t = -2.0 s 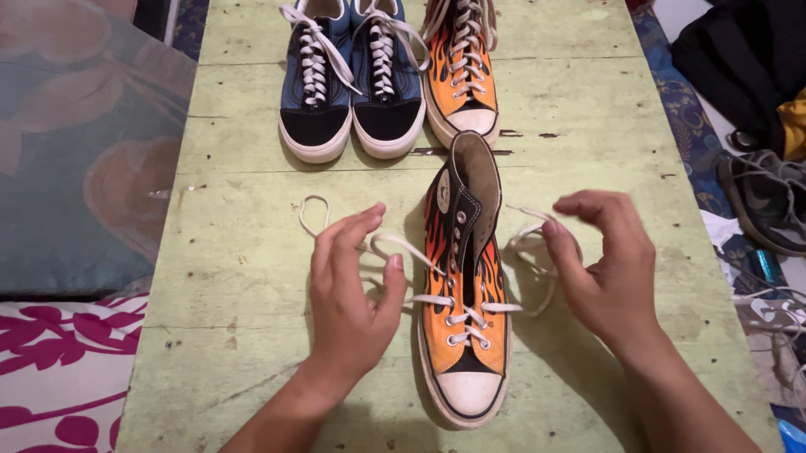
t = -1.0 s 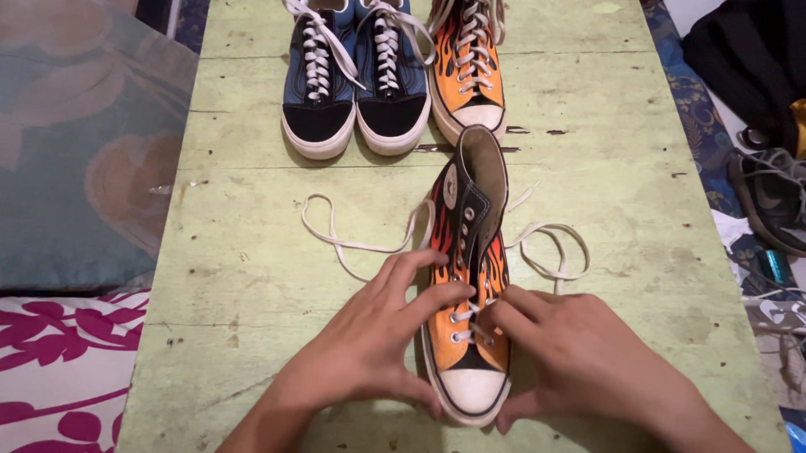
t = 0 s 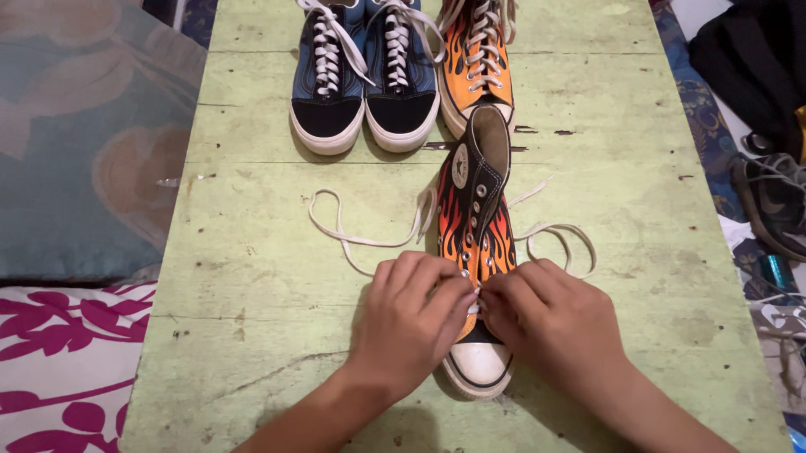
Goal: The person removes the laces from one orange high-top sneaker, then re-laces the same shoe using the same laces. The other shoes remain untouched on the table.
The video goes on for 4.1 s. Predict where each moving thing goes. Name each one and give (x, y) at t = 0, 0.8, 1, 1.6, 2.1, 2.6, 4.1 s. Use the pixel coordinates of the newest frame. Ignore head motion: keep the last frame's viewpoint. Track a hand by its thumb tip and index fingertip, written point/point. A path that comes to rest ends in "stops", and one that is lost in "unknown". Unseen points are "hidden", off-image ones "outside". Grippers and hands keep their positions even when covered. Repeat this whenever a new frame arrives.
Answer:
white shoelace: (476, 292) (478, 288) (482, 285) (483, 283) (481, 284) (479, 285) (479, 275)
left hand: (469, 304)/(466, 287) (465, 303)/(457, 289) (459, 301)/(448, 287) (454, 295)/(445, 286) (467, 298)/(459, 284) (473, 305)/(472, 285) (428, 260)/(417, 232)
right hand: (488, 302)/(495, 290) (497, 298)/(509, 286) (520, 304)/(533, 290) (519, 297)/(536, 284) (496, 291)/(506, 283) (485, 298)/(499, 287) (562, 244)/(570, 233)

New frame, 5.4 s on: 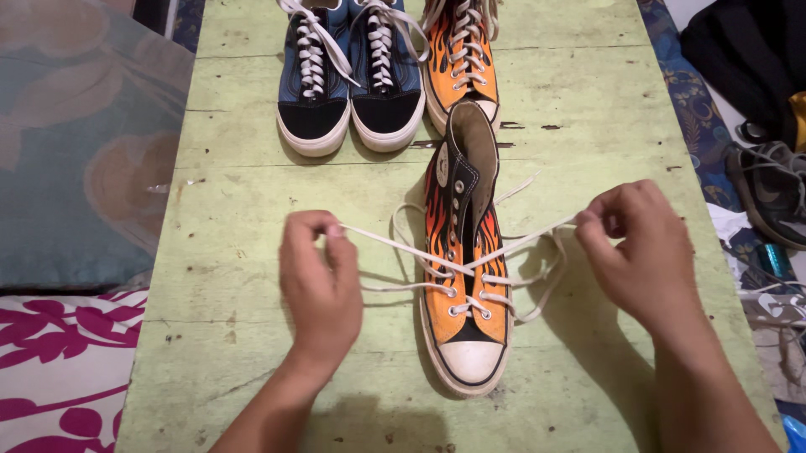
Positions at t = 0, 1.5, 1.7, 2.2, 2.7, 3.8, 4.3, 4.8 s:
left hand: (335, 229)/(338, 229) (326, 225)/(326, 219) (295, 217)/(297, 209) (442, 284)/(441, 254) (403, 254)/(397, 249) (435, 277)/(434, 250) (414, 263)/(407, 258) (374, 245)/(374, 243)
right hand: (583, 215)/(592, 216) (612, 198)/(617, 202) (619, 194)/(621, 193) (486, 276)/(489, 251) (530, 243)/(536, 239) (494, 293)/(499, 250) (516, 393)/(459, 344) (508, 376)/(469, 339)

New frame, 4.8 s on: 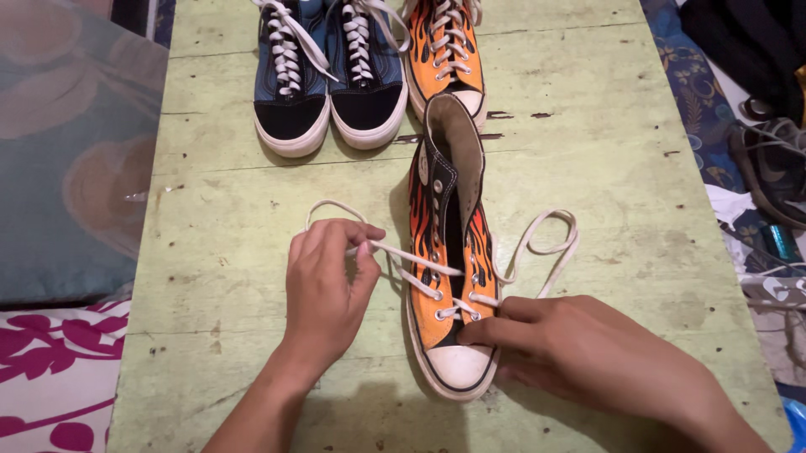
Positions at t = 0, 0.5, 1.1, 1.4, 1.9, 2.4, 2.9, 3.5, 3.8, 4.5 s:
white shoelace: (451, 273) (460, 302) (457, 302) (460, 302) (460, 304) (458, 305) (464, 298) (462, 295) (459, 298) (461, 292)
left hand: (365, 246)/(364, 243) (402, 256)/(390, 250) (451, 317)/(443, 304) (449, 315)/(437, 305) (453, 323)/(443, 310) (452, 326)/(443, 304) (448, 323)/(439, 301) (442, 315)/(430, 292) (447, 315)/(438, 296) (446, 311)/(440, 297)
right hand: (503, 376)/(463, 339) (498, 318)/(498, 293) (467, 320)/(478, 305) (485, 317)/(493, 299) (475, 319)/(485, 305) (472, 321)/(481, 307) (494, 321)/(502, 297) (513, 319)/(518, 301) (478, 317)/(482, 301) (486, 299)/(488, 286)

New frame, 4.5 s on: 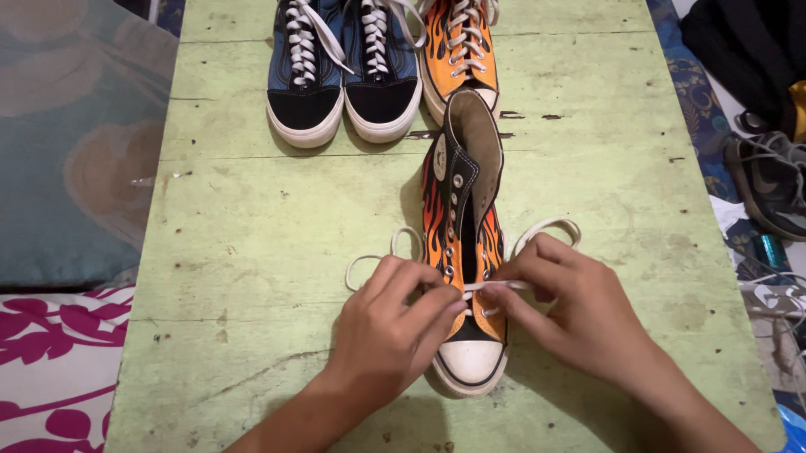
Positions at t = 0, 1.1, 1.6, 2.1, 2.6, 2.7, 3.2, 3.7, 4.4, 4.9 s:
left hand: (457, 308)/(451, 294) (416, 276)/(411, 275) (449, 292)/(434, 241) (436, 282)/(426, 274) (393, 248)/(384, 221) (420, 269)/(421, 230) (433, 282)/(424, 269) (303, 219)/(297, 217) (437, 288)/(437, 269) (355, 236)/(352, 232)
right hand: (495, 297)/(497, 285) (516, 270)/(528, 259) (495, 282)/(501, 253) (521, 251)/(535, 241) (526, 237)/(532, 213) (499, 271)/(500, 241) (499, 267)/(508, 252) (623, 181)/(641, 183) (487, 280)/(495, 264) (584, 209)/(596, 206)

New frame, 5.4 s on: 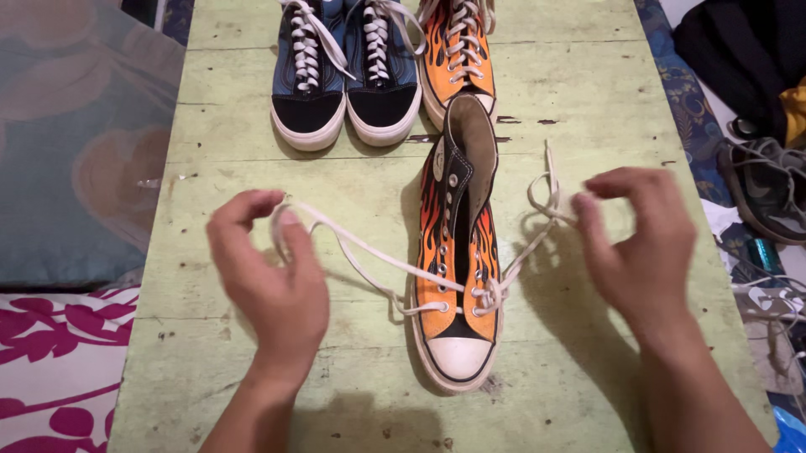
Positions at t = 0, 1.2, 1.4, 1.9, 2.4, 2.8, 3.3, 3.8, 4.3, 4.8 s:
white shoelace: (462, 289) (466, 296) (465, 306) stops
left hand: (290, 214)/(274, 194) (347, 225)/(350, 225) (277, 203)/(271, 198) (469, 335)/(463, 282) (469, 350)/(461, 280) (470, 353)/(459, 281) (470, 348)/(457, 277) (472, 353)/(447, 254) (474, 352)/(447, 250) (449, 278)/(429, 239)
right hand: (582, 194)/(595, 194) (509, 265)/(497, 251) (507, 268)/(493, 252) (509, 320)/(505, 307) (520, 275)/(523, 243) (515, 292)/(517, 285) (578, 199)/(595, 184) (509, 304)/(511, 294) (554, 211)/(562, 189) (490, 250)/(499, 234)

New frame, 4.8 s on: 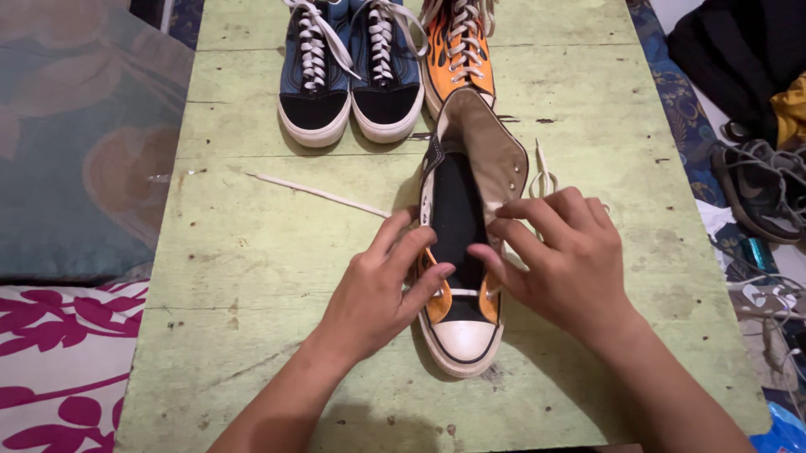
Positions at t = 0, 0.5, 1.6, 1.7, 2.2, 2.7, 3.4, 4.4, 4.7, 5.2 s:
white shoelace: (463, 292) (463, 292) (463, 292) (463, 292) (463, 300) (468, 298) (465, 297) (486, 296) stops
left hand: (448, 272)/(429, 234) (445, 272)/(426, 235) (431, 269)/(440, 238) (423, 266)/(441, 235) (434, 270)/(451, 233) (435, 270)/(443, 238) (443, 271)/(444, 216) (467, 339)/(457, 242) stops
right hand: (488, 245)/(496, 229) (484, 256)/(461, 221) (489, 263)/(455, 229) (480, 253)/(465, 226) (482, 309)/(490, 289) (541, 251)/(543, 245) (493, 306)/(489, 283) (653, 186)/(668, 189) (525, 274)/(522, 242) (504, 307)/(498, 290)

